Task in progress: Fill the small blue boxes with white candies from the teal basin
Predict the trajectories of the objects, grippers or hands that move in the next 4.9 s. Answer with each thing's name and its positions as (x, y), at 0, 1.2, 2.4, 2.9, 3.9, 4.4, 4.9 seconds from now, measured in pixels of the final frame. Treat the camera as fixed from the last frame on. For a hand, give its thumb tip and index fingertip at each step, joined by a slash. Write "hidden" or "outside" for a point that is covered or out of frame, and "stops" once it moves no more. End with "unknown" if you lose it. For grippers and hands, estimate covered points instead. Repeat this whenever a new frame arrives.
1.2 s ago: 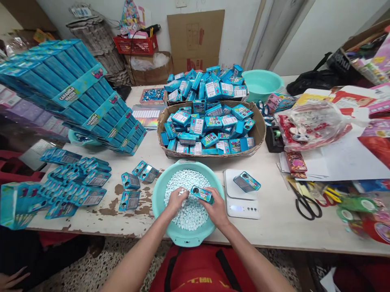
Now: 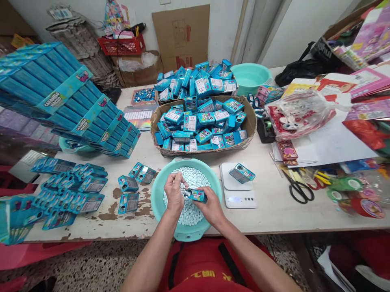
small blue candy box: (196, 195) (195, 196) (245, 179) (245, 176) (246, 177) (192, 192) (110, 203)
small blue candy box: (242, 174) (242, 174) (142, 181) (141, 192) (137, 196) stops
left hand: (180, 173)/(181, 180) (182, 173)/(182, 180) (149, 182)/(138, 175) (140, 190)/(132, 187) (189, 203)/(191, 205) (187, 201)/(189, 185) (109, 203)/(100, 201)
right hand: (195, 200)/(194, 192) (193, 200)/(194, 191) (244, 181)/(250, 176) (267, 196)/(270, 193) (247, 182)/(254, 176) (197, 195)/(197, 178) (181, 141)/(179, 133)

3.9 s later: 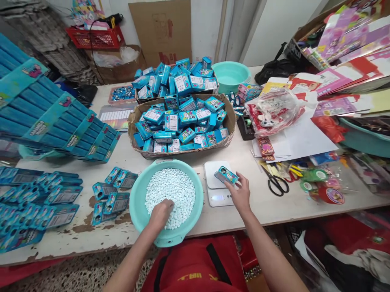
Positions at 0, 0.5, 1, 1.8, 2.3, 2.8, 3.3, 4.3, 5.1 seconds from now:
small blue candy box: (227, 176) (169, 197) (82, 216) (85, 207) stops
small blue candy box: hidden hidden hidden (191, 189) (194, 193) (214, 184) (176, 201) (173, 200) (178, 200)
left hand: (171, 207)/(174, 208) (164, 207)/(165, 190) (81, 215)/(71, 214) (185, 213)/(175, 203) (177, 201)/(176, 202) (163, 188)/(166, 190) (151, 183)/(155, 186) (156, 180)/(157, 182) (157, 180)/(159, 182)
right hand: (227, 181)/(234, 174) (174, 200)/(174, 182) (161, 143)/(159, 134) (188, 193)/(194, 187) (196, 196)/(195, 187) (216, 189)/(222, 176) (173, 207)/(173, 197) (168, 205)/(171, 188) (173, 203)/(179, 190)

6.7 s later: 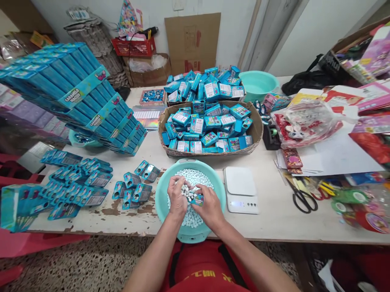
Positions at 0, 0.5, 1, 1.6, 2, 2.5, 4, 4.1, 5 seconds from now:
small blue candy box: (197, 197) (196, 196) (200, 192) (215, 194) (248, 176) stops
small blue candy box: hidden hidden hidden hidden (212, 136) (210, 140) (206, 195) (203, 196) (201, 196)
left hand: (184, 176)/(183, 179) (187, 175)/(187, 182) (191, 173)/(193, 184) (195, 183)/(194, 183) (210, 150)/(216, 141) (208, 140)/(205, 138) unknown
right hand: (197, 201)/(195, 186) (196, 198)/(195, 183) (201, 197)/(197, 181) (215, 194)/(220, 178) (248, 173)/(253, 167) (245, 179)/(254, 167) (204, 197)/(207, 189) (202, 199)/(203, 191) (197, 200)/(198, 190)

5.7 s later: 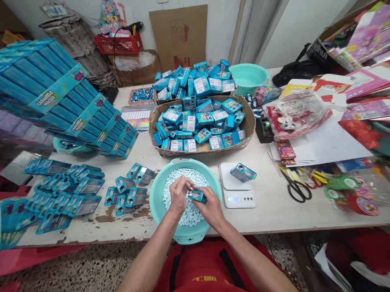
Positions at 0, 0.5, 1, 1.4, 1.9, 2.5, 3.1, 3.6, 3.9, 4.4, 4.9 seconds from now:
small blue candy box: (243, 173) (243, 173) (243, 173) (243, 173) (243, 173) (243, 173) (243, 173) (243, 173) (243, 173) (247, 171) (213, 180)
small blue candy box: (196, 195) (205, 190) (197, 193) (194, 198) (194, 198) (197, 196) (201, 198) (200, 199) (208, 199) (281, 199) (241, 171)
left hand: (183, 176)/(187, 185) (205, 193)/(206, 186) (189, 193)/(186, 196) (178, 179)/(177, 181) (181, 176)/(182, 181) (184, 174)/(185, 177) (185, 173)/(189, 184) (184, 175)/(188, 184) (189, 181)/(186, 179) (244, 174)/(250, 166) (214, 184)/(210, 173)
right hand: (195, 199)/(194, 189) (204, 194)/(207, 185) (199, 196)/(197, 188) (194, 201)/(191, 193) (195, 204)/(192, 193) (198, 203)/(196, 192) (199, 204)/(199, 193) (198, 204)/(200, 194) (211, 206)/(213, 194) (283, 200)/(288, 195) (239, 178)/(249, 167)

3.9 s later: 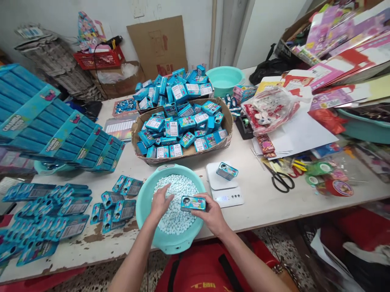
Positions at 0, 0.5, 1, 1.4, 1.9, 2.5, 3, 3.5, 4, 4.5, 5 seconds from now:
small blue candy box: (227, 171) (230, 170) (195, 183) (186, 204) (189, 209) (276, 196) (269, 197) stops
small blue candy box: (193, 204) (264, 194) (226, 171) stops
left hand: (173, 188)/(171, 186) (227, 173)/(232, 165) (195, 188)/(192, 177) (158, 188)/(174, 186) (171, 189)/(174, 192) (175, 194)/(174, 191) (183, 190)/(182, 189) (218, 165)/(222, 167) (221, 163)/(226, 164) (187, 205)/(187, 204) (191, 190)/(192, 186)
right hand: (193, 211)/(195, 198) (263, 195)/(268, 189) (221, 178)/(230, 166) (186, 212)/(191, 205) (187, 217)/(192, 208) (264, 196)/(271, 195) (260, 197)/(265, 196) (260, 196)/(267, 196) stops

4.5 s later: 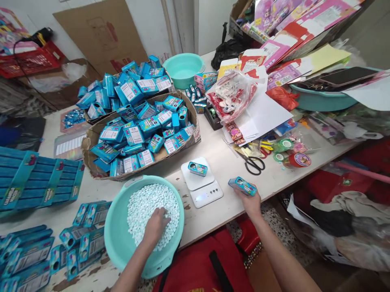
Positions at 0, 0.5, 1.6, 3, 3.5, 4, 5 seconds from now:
small blue candy box: (243, 187) (242, 186) (69, 215) (61, 222) stops
small blue candy box: (197, 169) (197, 169) (197, 169) (83, 272) (75, 279) stops
small blue candy box: hidden hidden hidden (182, 140) (170, 170) (176, 205) (184, 221)
left hand: (165, 216)/(165, 215) (164, 201)/(166, 196) (69, 213)/(59, 216) (86, 269)/(72, 278) (144, 210)/(141, 200) (153, 230)/(151, 218) (170, 206)/(175, 207)
right hand: (235, 188)/(243, 185) (234, 188)/(241, 185) (239, 186)/(240, 182) (177, 141)/(184, 132) (175, 177)/(175, 166) (178, 207)/(177, 195) (187, 220)/(189, 203)

